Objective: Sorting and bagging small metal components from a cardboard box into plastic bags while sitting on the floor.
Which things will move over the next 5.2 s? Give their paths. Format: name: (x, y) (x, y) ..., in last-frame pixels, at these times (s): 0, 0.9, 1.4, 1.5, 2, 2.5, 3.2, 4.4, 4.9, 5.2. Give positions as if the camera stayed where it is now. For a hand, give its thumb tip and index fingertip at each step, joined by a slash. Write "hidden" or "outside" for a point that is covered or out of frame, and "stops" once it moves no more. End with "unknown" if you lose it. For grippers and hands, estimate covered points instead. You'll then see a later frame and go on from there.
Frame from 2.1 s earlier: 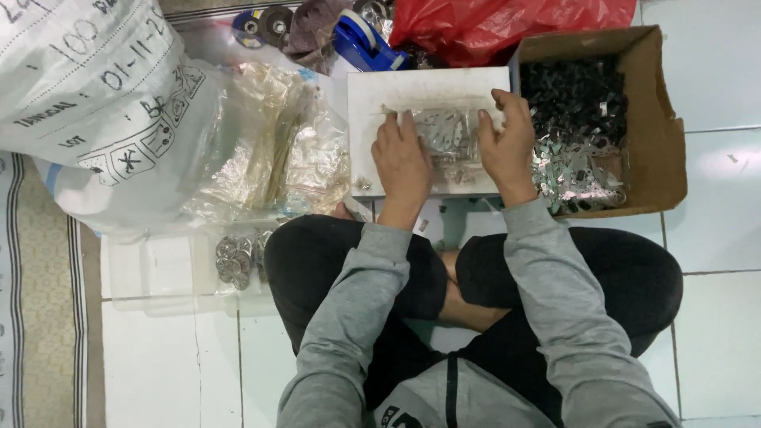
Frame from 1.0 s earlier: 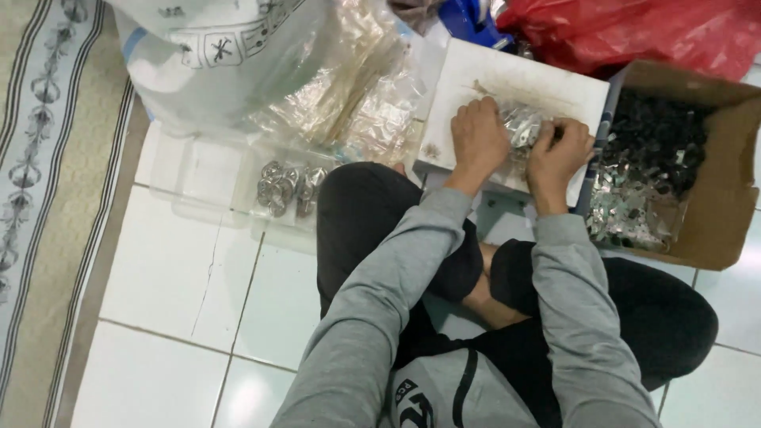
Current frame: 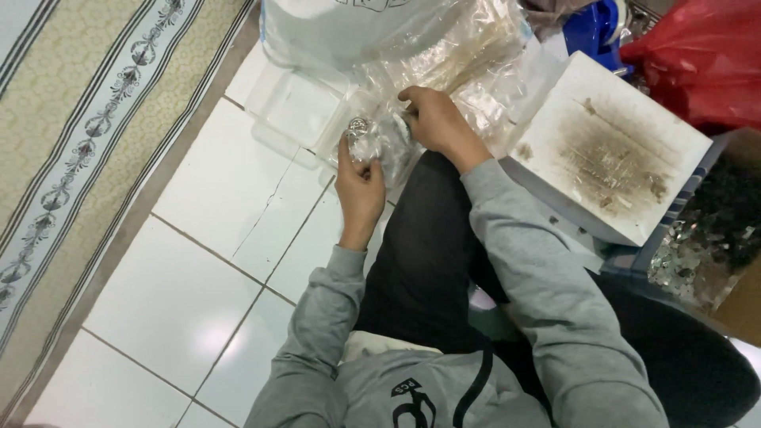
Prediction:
first bunch of flat silver metal plates: hidden hidden hidden hidden hidden hidden hidden hidden (719, 264) (718, 249)
left hand: (376, 165)/(342, 138) (394, 160)/(395, 138) (471, 174)/(461, 137) (491, 176)/(486, 142) (664, 247)/(674, 237) (696, 233)/(710, 229) (684, 231)/(695, 230) (667, 239)/(674, 245) (701, 259)/(708, 260) (714, 252)/(716, 251)
right hand: (410, 116)/(400, 96) (422, 135)/(425, 140) (481, 238)/(504, 197) (494, 250)/(514, 211) (705, 252)/(711, 244) (688, 256)/(718, 270) (676, 294)/(693, 299) (690, 283)/(695, 282) (724, 263)/(725, 272) (731, 258)/(724, 249)

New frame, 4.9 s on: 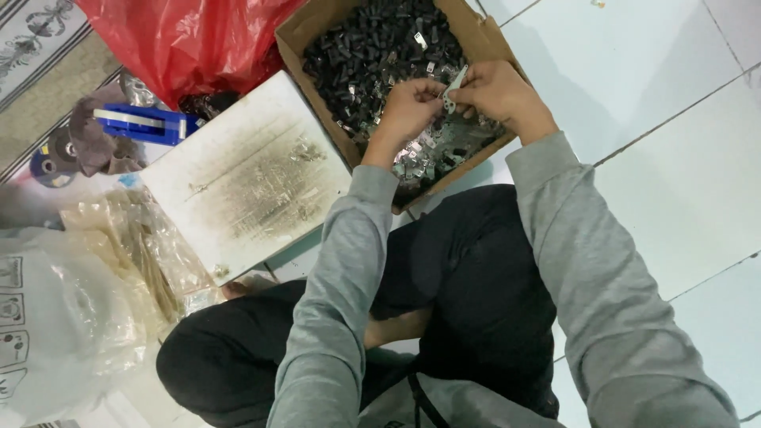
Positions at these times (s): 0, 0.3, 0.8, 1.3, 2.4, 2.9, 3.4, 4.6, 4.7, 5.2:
first bunch of flat silver metal plates: (452, 93) (436, 83) (427, 91) (387, 91) (396, 98) (410, 92) (388, 96) (397, 94) (397, 94) (286, 148)
left hand: (442, 102)/(449, 92) (437, 89)/(441, 80) (433, 99)/(436, 104) (386, 106)/(394, 102) (398, 112)/(390, 98) (421, 91)/(420, 96) (390, 102)/(392, 93) (404, 100)/(390, 89) (402, 99)/(395, 92) (284, 149)/(272, 144)
right hand: (447, 95)/(457, 100) (447, 83)/(440, 75) (432, 93)/(433, 91) (443, 115)/(433, 112) (442, 116)/(436, 119) (420, 92)/(450, 111) (447, 109)/(426, 106) (432, 97)/(433, 103) (429, 95)/(431, 103) (299, 148)/(297, 146)

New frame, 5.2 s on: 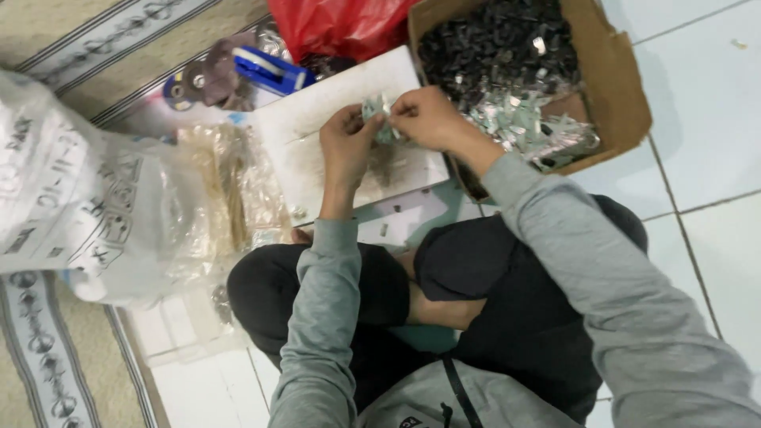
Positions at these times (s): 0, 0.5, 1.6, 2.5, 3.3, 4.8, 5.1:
first bunch of flat silver metal plates: (378, 117) (339, 138) (344, 145) stops
second bunch of flat silver metal plates: hidden hidden hidden (546, 110) (345, 135) (354, 144) (354, 144)
left hand: (382, 114)/(370, 108) (342, 146)/(328, 138) (503, 145)/(520, 147) (534, 111)/(540, 107) (332, 143)/(328, 133) (516, 134)/(528, 139) (511, 139)/(520, 146)
right hand: (391, 119)/(389, 116) (350, 147)/(353, 143) (574, 135)/(570, 140) (560, 112)/(555, 116) (361, 130)/(363, 138) (583, 125)/(576, 117) (570, 136)/(573, 138)

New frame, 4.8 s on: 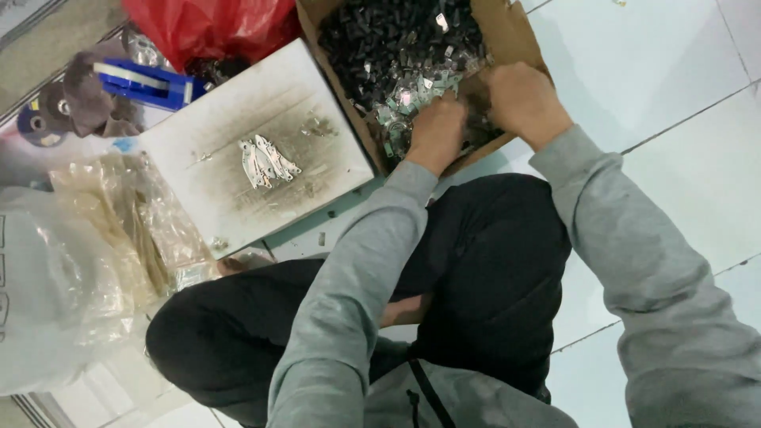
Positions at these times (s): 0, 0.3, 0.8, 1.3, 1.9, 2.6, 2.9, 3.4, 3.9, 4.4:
third bunch of flat silver metal plates: hidden hidden hidden (479, 97) (416, 81) (274, 146) stops
left hand: (443, 120)/(455, 123) (439, 125)/(450, 131) (455, 123)/(460, 122) (466, 92)/(467, 78) (412, 87)/(411, 77) (265, 157)/(254, 148) (236, 180)/(215, 159) (281, 175)/(238, 156) (159, 217)/(153, 213) (112, 292)/(115, 293)
right hand: (504, 102)/(495, 95) (494, 115)/(496, 117) (487, 111)/(481, 111) (483, 94)/(482, 87) (421, 83)/(438, 87) (274, 153)/(270, 141) (283, 151)/(274, 129) (290, 185)/(273, 143) (286, 206)/(293, 153) (284, 206)/(291, 153)

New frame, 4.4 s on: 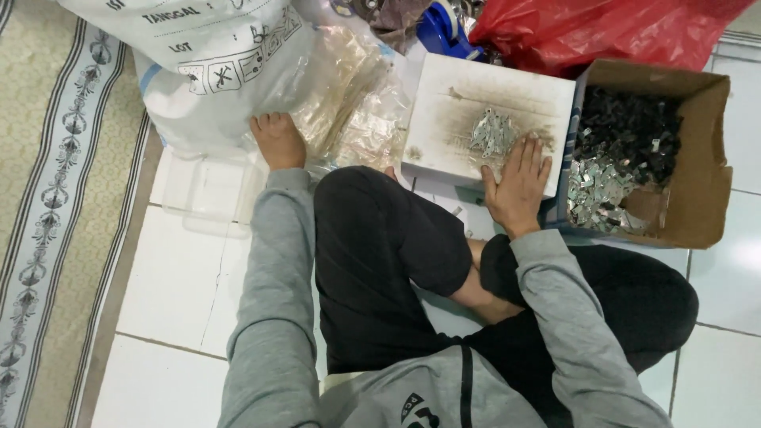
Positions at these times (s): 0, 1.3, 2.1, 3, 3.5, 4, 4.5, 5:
small clear plastic bag: (291, 125) (501, 129) (472, 139) (458, 143) (466, 155) (463, 127) (456, 113) (446, 109)
left hand: (285, 127)/(288, 129) (438, 133)/(439, 134) (454, 156)/(457, 126) (443, 135)/(441, 134) (454, 140)/(456, 148) (434, 141)/(428, 133) (447, 140)/(450, 147) (451, 127)/(449, 129)
right hand: (481, 166)/(520, 138) (565, 125)/(568, 109) (472, 151)/(489, 125) (473, 152)/(468, 144) (481, 147)/(471, 150) (477, 155)/(479, 142) (459, 153)/(467, 139) (480, 130)/(518, 117)

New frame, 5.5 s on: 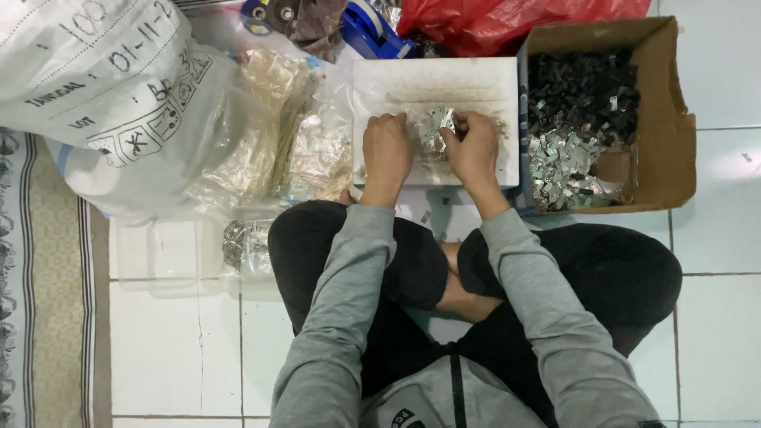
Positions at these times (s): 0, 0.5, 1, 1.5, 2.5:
small clear plastic bag: (386, 115) (389, 107) (390, 102) (402, 103) (404, 120)
left hand: (399, 129)/(404, 125) (404, 128)/(407, 119) (402, 125)/(407, 117) (431, 133)/(438, 125) (437, 141)/(446, 120)
right hand: (441, 133)/(455, 119) (452, 126)/(459, 116) (461, 116)/(471, 111) (435, 139)/(442, 133) (450, 136)/(444, 129)

